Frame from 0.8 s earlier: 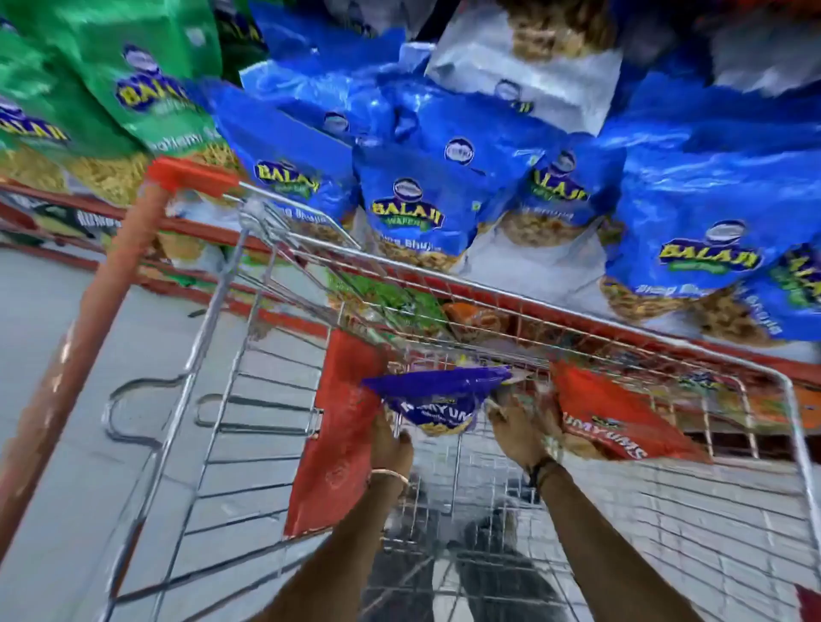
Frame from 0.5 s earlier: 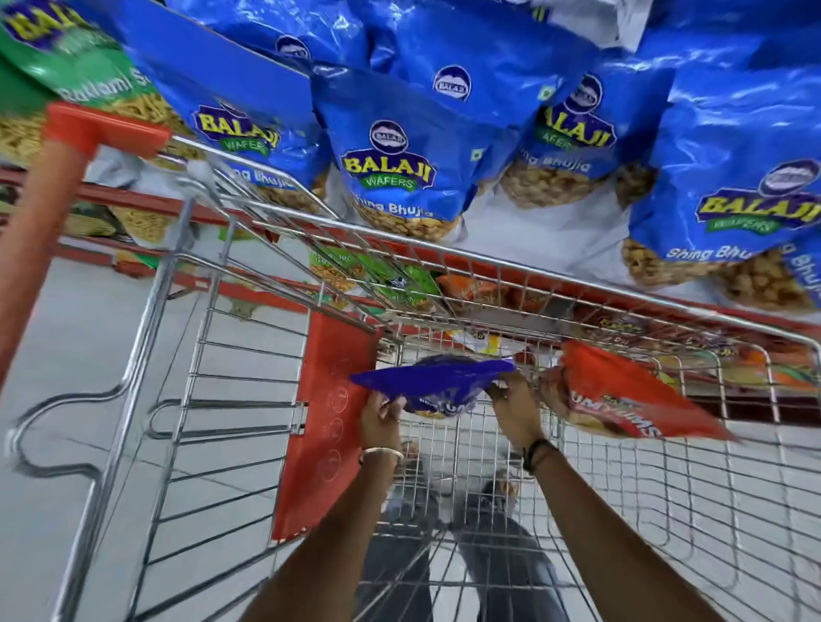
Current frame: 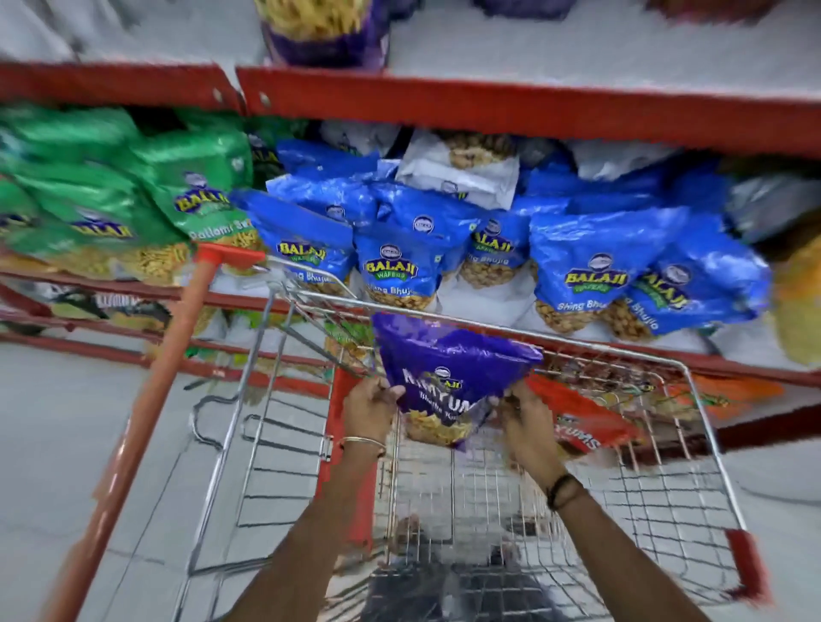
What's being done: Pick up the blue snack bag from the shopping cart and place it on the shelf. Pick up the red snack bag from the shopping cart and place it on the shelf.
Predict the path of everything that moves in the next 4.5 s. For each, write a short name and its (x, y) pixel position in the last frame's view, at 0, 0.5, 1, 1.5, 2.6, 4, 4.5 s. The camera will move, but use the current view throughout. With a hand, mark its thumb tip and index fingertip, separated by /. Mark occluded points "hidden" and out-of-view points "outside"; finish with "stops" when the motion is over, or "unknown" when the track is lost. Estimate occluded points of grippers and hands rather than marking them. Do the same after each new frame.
blue-purple Numyums snack bag: (448, 381) (564, 139) outside outside outside stops
red Numyums snack bag: (580, 417) (580, 417) (580, 417) (580, 417) (580, 417) (580, 411) (728, 287)
left hand: (405, 389)/(397, 395) (439, 171)/(428, 183) outside outside outside (525, 405)/(531, 396) (609, 268)/(623, 270)
right hand: (504, 408)/(493, 386) (663, 174)/(682, 180) outside outside outside (629, 431)/(626, 431) (814, 309)/(820, 310)

